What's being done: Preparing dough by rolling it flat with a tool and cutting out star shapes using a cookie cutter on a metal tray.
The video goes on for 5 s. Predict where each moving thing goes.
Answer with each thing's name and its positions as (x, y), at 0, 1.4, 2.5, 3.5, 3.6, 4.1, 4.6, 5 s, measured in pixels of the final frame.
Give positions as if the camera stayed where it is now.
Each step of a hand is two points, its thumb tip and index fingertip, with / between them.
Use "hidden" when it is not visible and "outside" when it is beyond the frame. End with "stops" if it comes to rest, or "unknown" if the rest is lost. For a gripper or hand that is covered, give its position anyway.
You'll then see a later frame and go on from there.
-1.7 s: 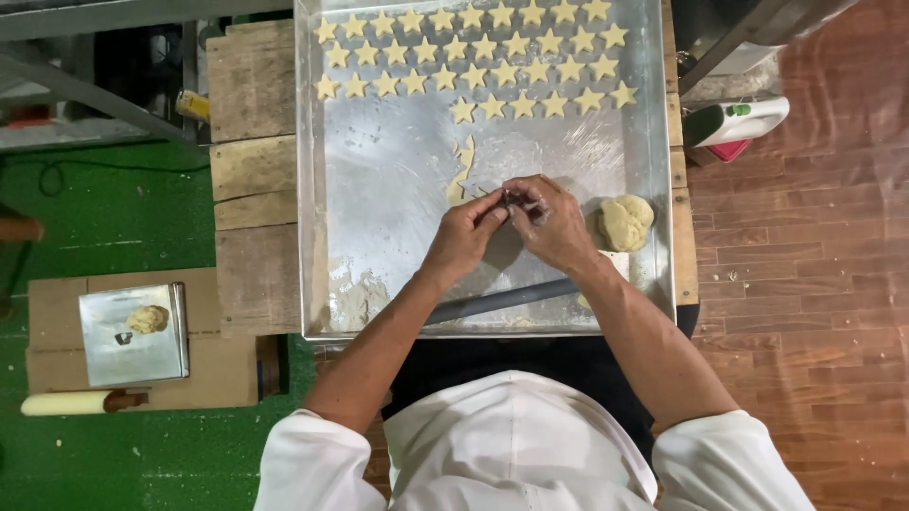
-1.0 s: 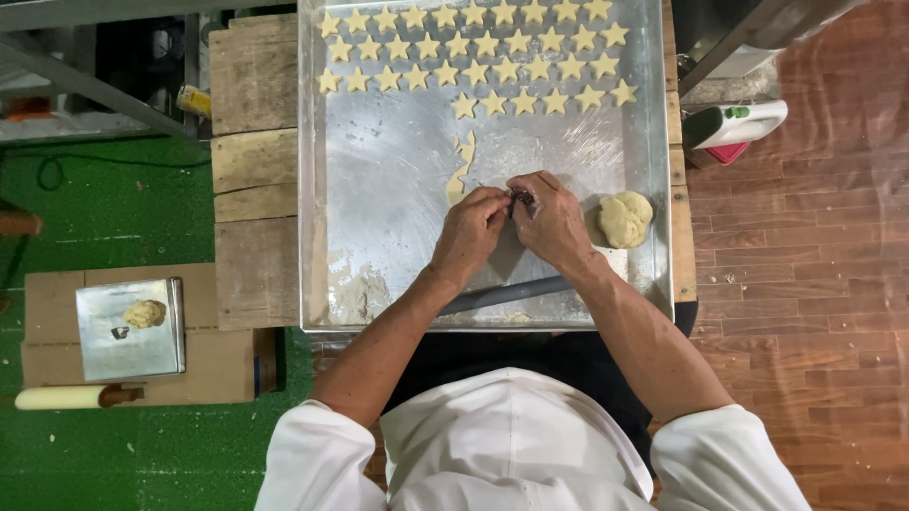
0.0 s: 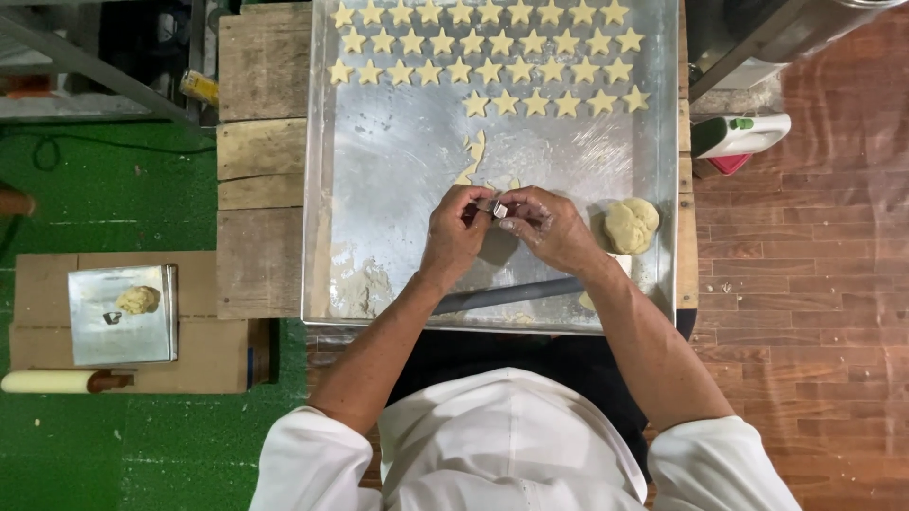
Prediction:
metal star cookie cutter: (497, 209) (522, 202) (526, 213) (550, 190) (552, 191) (545, 197) stops
star-shaped dough piece: hidden hidden (506, 204) (445, 118) (443, 113) (445, 107) stops
left hand: (486, 205)/(491, 194) (511, 220)/(514, 188) (494, 208)/(502, 197) (436, 118)/(441, 115) (434, 106)/(441, 104) (441, 119)/(436, 101) stops
right hand: (505, 221)/(502, 199) (521, 210)/(515, 187) (524, 204)/(511, 186) (556, 190)/(551, 174) (556, 192)/(550, 177) (555, 202)/(546, 185) stops

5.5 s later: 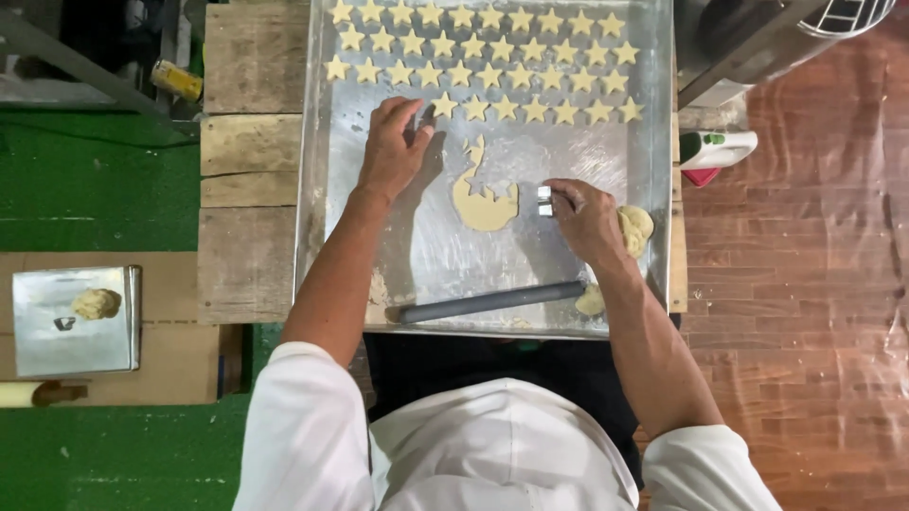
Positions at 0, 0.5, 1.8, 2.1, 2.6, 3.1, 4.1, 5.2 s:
metal star cookie cutter: (545, 200) (512, 216) (473, 200) stops
left hand: (427, 128)/(423, 103) (485, 241)/(483, 212) (458, 198)/(461, 198) (459, 201)/(461, 201) (450, 209)/(455, 199) (453, 203)/(458, 194) (458, 201)/(459, 199) (435, 310)/(427, 300)
right hand: (558, 199)/(546, 185) (520, 217)/(514, 202) (521, 216)/(522, 208) (520, 215)/(522, 208) (520, 218)/(520, 209) (517, 220)/(517, 214) (515, 210)/(517, 206) (521, 286)/(522, 269)

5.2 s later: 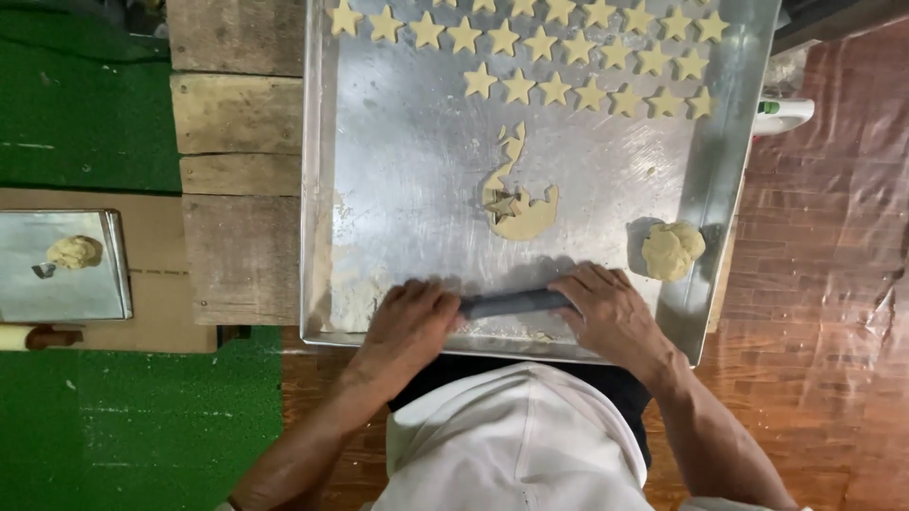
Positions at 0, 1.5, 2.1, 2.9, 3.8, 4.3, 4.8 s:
gray rolling pin: (511, 302) (509, 195) (507, 190) (507, 255) (506, 286) stops
thin dough scraps: (510, 152) (510, 152) (510, 152) (510, 152) (469, 177) (464, 182) (465, 186)
left hand: (455, 325)/(446, 313) (465, 173)/(439, 192) (466, 181)/(443, 188) (459, 257)/(437, 261) (458, 194)/(451, 197) (463, 209)/(471, 190) (462, 206)/(469, 188)
right hand: (550, 306)/(553, 288) (557, 203)/(555, 192) (557, 202)/(551, 192) (556, 284)/(553, 265) (511, 220)/(509, 198) (506, 214)/(509, 196) (513, 205)/(514, 191)

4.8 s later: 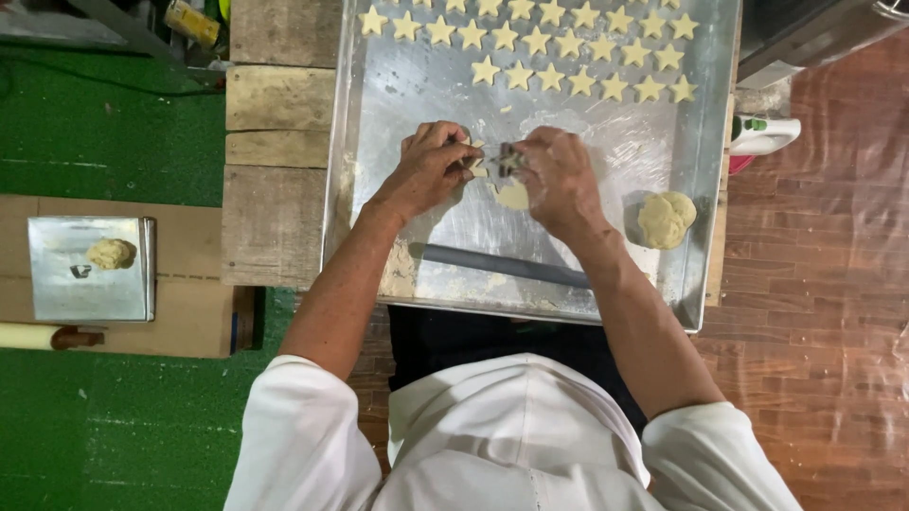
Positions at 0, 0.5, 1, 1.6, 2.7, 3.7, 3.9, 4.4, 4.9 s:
metal star cookie cutter: (508, 160) (527, 179) (532, 187) (542, 186) (546, 211) (559, 260) stops
star-shaped dough piece: (508, 160) (526, 177) (530, 176) (536, 175) (539, 188) (544, 180) (540, 181) (538, 192) (456, 79)
left hand: (471, 176)/(476, 161) (514, 190)/(514, 171) (517, 193)/(520, 174) (522, 185)/(523, 167) (526, 195)/(534, 179) (510, 232)/(527, 209) (537, 200)/(528, 190) (533, 200)/(532, 205) (451, 88)/(443, 73)
right hand: (515, 166)/(516, 151) (530, 194)/(534, 170) (525, 202)/(547, 168) (533, 198)/(562, 169) (541, 208)/(543, 178) (560, 178)/(555, 173) (551, 182)/(548, 177) (560, 175)/(543, 184) (610, 228)/(609, 220)

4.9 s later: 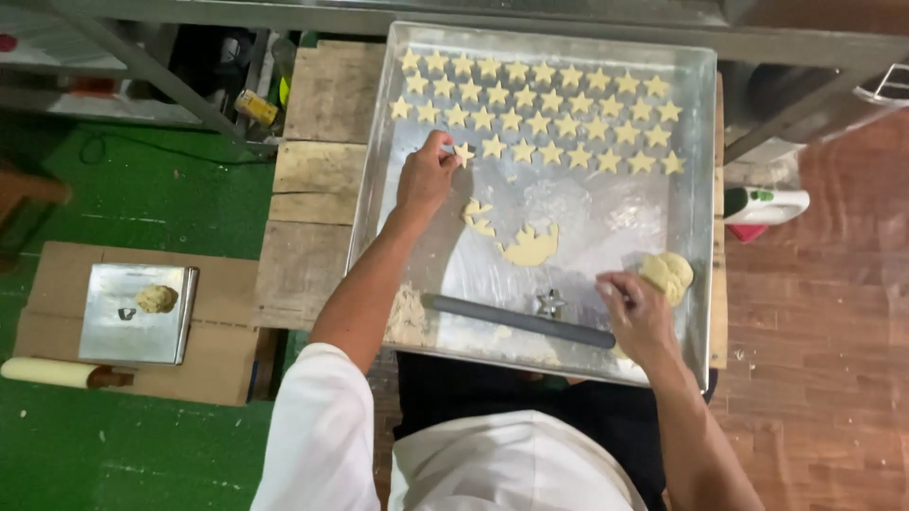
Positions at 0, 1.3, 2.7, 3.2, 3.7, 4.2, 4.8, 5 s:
metal star cookie cutter: (550, 304) (550, 304) (536, 288) (521, 265) (502, 253) (511, 249) (498, 217) (496, 217)
left hand: (458, 160)/(453, 148) (456, 151)/(457, 153) (483, 238)/(488, 227) (498, 256)/(500, 251) (500, 255)/(497, 255) (499, 253)/(495, 254) (498, 251)/(500, 246) (498, 250)/(505, 243)
right hand: (602, 284)/(602, 276) (614, 299)/(609, 294) (551, 301)/(548, 283) (548, 287)/(549, 285) (525, 285)/(524, 281) (534, 274)/(533, 278) (525, 240)/(524, 248) (523, 239)/(521, 245)

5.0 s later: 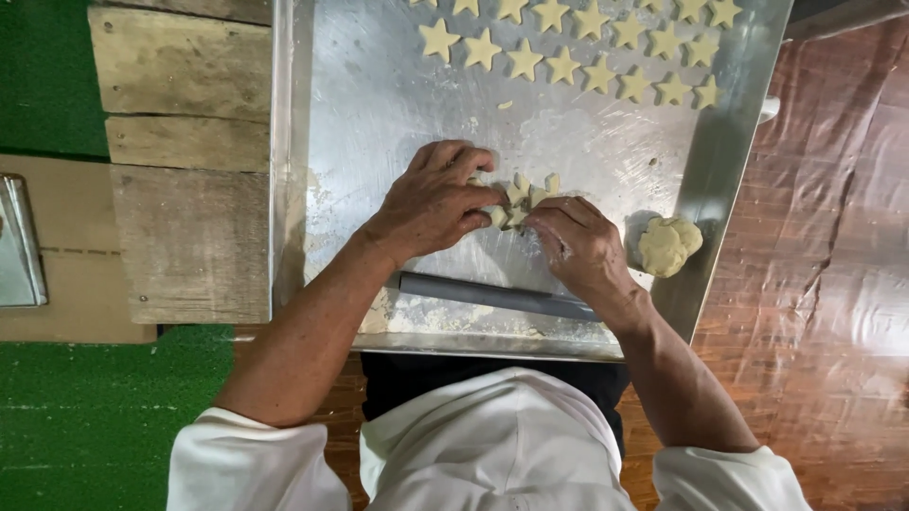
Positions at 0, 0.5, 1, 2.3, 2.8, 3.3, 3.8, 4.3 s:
gray rolling pin: (501, 297) (501, 297) (501, 297) (507, 272) (515, 221) (515, 211) (515, 207) (513, 219)
left hand: (489, 215)/(499, 203) (488, 216)/(492, 207) (487, 217)/(492, 206) (459, 282)/(460, 262) (467, 226)/(474, 197) (470, 214)/(472, 186) (471, 212)/(461, 188) (461, 241)/(464, 205)
right hand: (533, 216)/(528, 223) (531, 216)/(527, 221) (534, 214)/(528, 217) (553, 293)/(558, 276) (570, 237)/(570, 226) (583, 219)/(570, 211) (583, 226)/(573, 207) (567, 238)/(570, 231)

